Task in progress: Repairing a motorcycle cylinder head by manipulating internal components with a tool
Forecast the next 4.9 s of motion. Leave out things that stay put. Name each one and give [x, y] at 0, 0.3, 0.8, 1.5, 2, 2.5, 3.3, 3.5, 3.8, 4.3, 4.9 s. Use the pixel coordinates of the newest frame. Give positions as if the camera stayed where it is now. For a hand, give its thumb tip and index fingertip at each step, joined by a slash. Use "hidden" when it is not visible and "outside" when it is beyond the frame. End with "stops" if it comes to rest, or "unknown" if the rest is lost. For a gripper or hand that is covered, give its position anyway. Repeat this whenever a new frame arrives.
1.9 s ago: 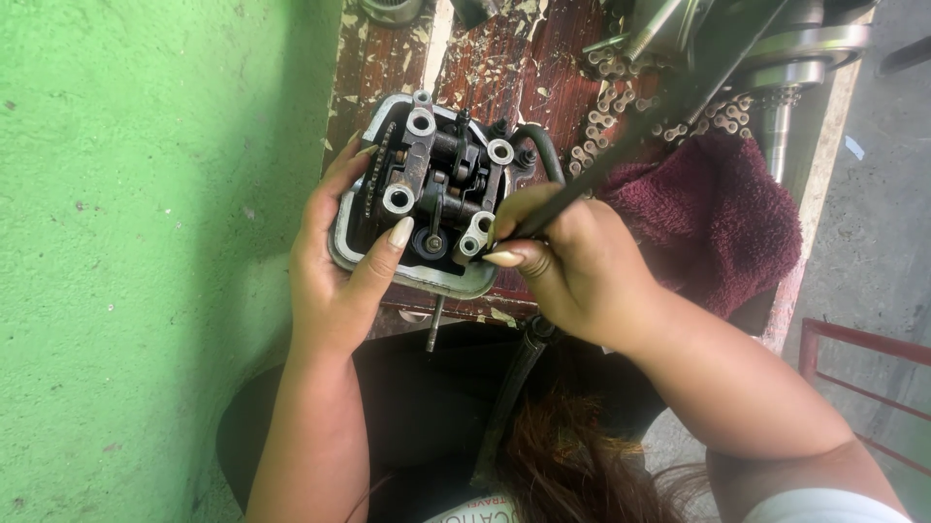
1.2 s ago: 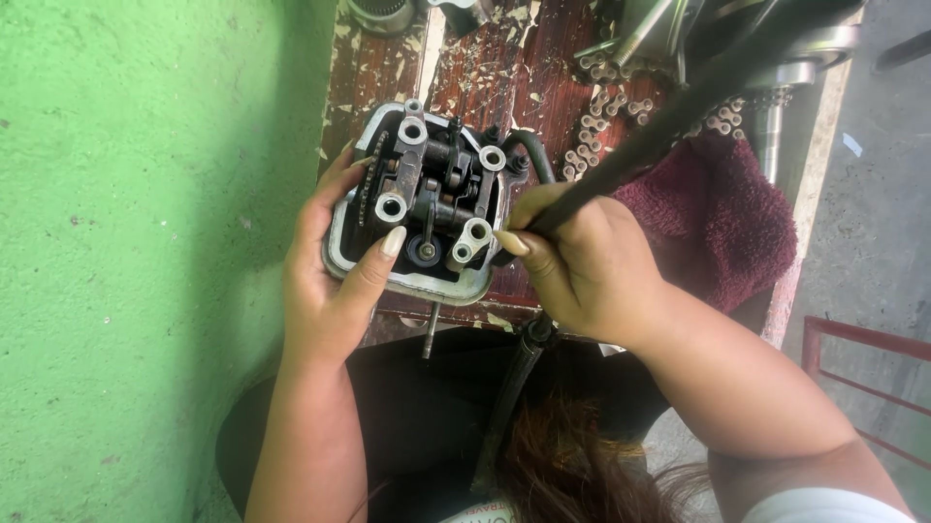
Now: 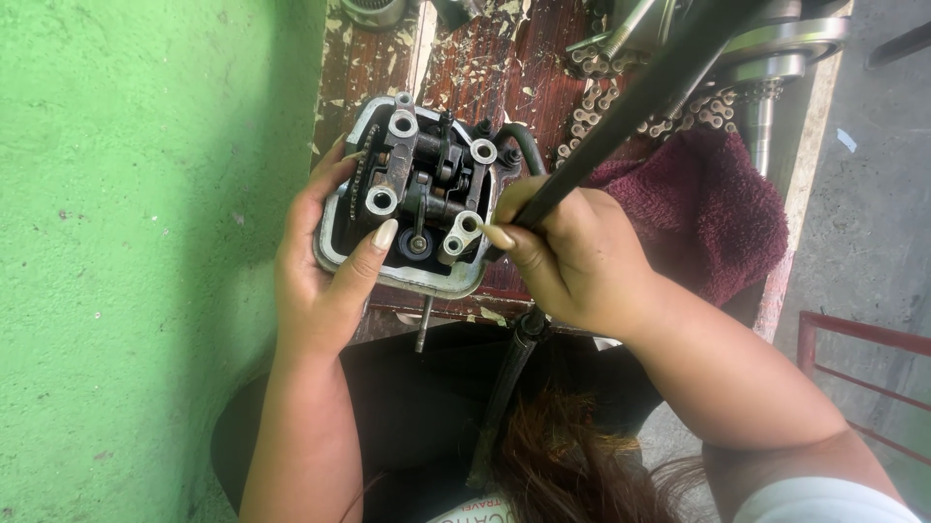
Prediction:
long dark metal tool: [623, 119] [607, 117] [663, 128] [673, 129] [699, 141] [668, 123] [661, 133] [622, 132] [663, 130] [607, 132] [624, 134]
right hand: [493, 234]/[506, 218] [493, 224]/[508, 211] [532, 211]/[566, 171] [570, 179]/[591, 152] [669, 200]/[635, 172] [591, 154]/[564, 182] [474, 244]/[487, 227] [473, 241]/[485, 227] [474, 242]/[488, 232] stops

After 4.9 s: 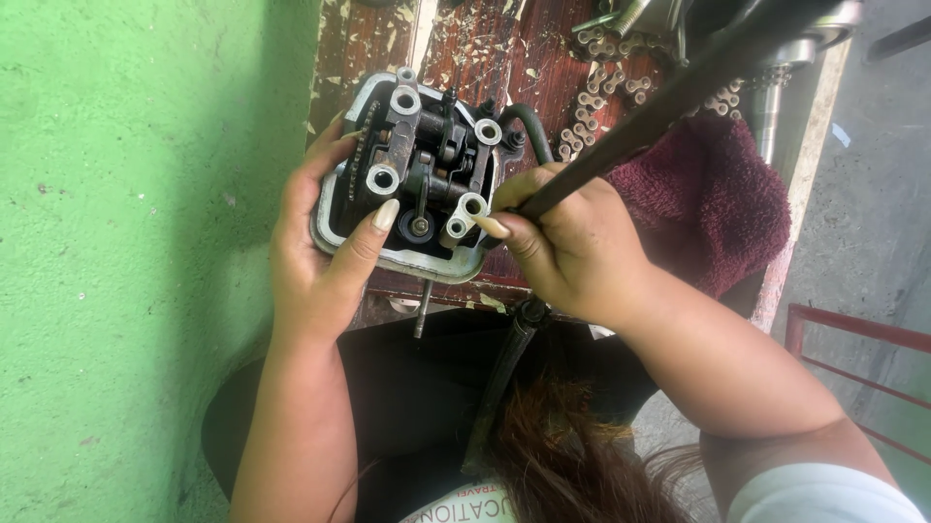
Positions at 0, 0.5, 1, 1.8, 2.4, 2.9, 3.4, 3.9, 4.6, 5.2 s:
long dark metal tool: [655, 116] [622, 118] [624, 117] [620, 120] [639, 98] [680, 105] [666, 108] [665, 115] [699, 113] [695, 113]

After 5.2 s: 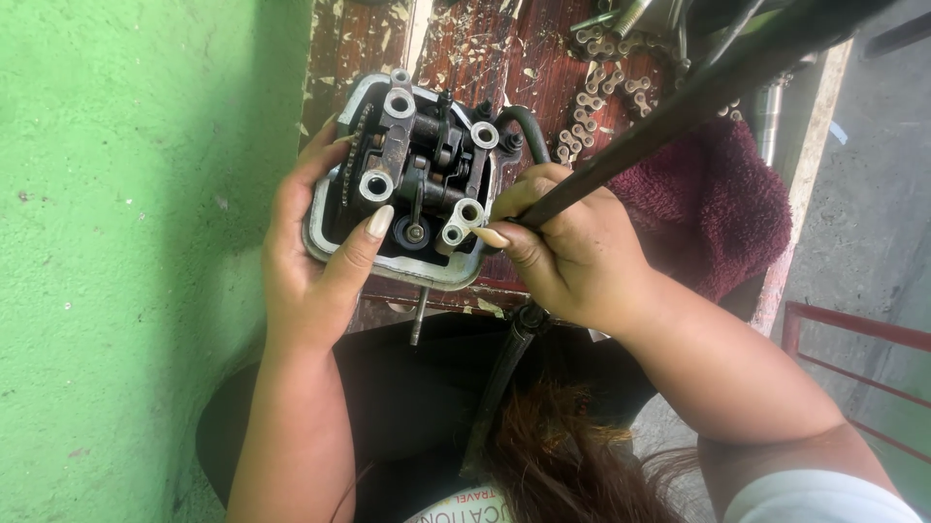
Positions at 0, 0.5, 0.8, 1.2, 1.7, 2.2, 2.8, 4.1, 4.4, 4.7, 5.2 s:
long dark metal tool: [687, 112] [621, 120] [655, 114] [701, 126] [677, 125] [703, 209] [705, 156] [695, 158] [694, 146] [698, 173] [692, 131]
right hand: [487, 235]/[497, 226] [482, 242]/[494, 234] [482, 235]/[493, 228] [484, 229]/[494, 225] [475, 236]/[492, 231] [474, 247]/[486, 240] [480, 239]/[487, 231] [481, 242]/[492, 240] [477, 243]/[494, 244] [474, 250]/[491, 249] [475, 241]/[492, 237]

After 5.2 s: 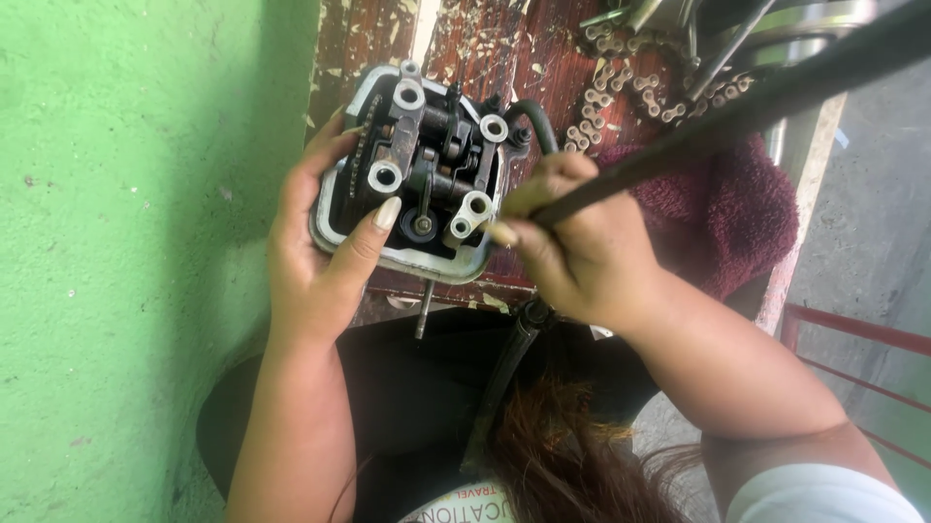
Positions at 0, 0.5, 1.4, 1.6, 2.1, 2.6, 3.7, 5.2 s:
long dark metal tool: [720, 126] [719, 120] [720, 108] [728, 85] [732, 66] [694, 29] [658, 53] [650, 58]
left hand: [393, 215]/[353, 139] [394, 214]/[354, 137] [392, 214]/[354, 134] [395, 207]/[358, 125] [409, 198]/[351, 114] [405, 195]/[356, 113] stops
right hand: [489, 234]/[506, 229] [495, 219]/[506, 208] [496, 225]/[506, 213] [498, 223]/[504, 212] [520, 190]/[519, 178] [499, 185]/[515, 177] [492, 192]/[504, 182] [501, 196]/[510, 184]

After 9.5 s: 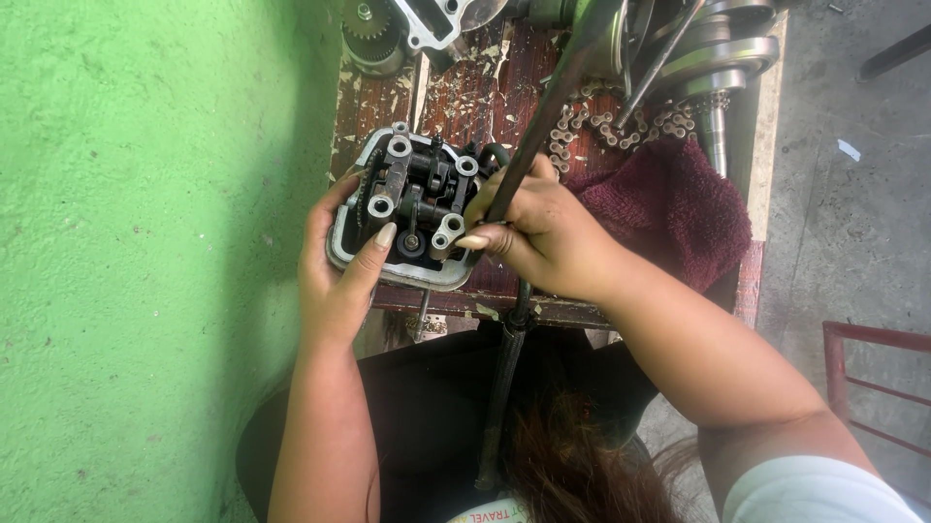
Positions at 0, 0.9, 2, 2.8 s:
long dark metal tool: [544, 116] [543, 101] [553, 113] [567, 115]
right hand: [464, 237]/[471, 222] [468, 216]/[478, 203] [469, 223]/[479, 211] [465, 227]/[472, 211]

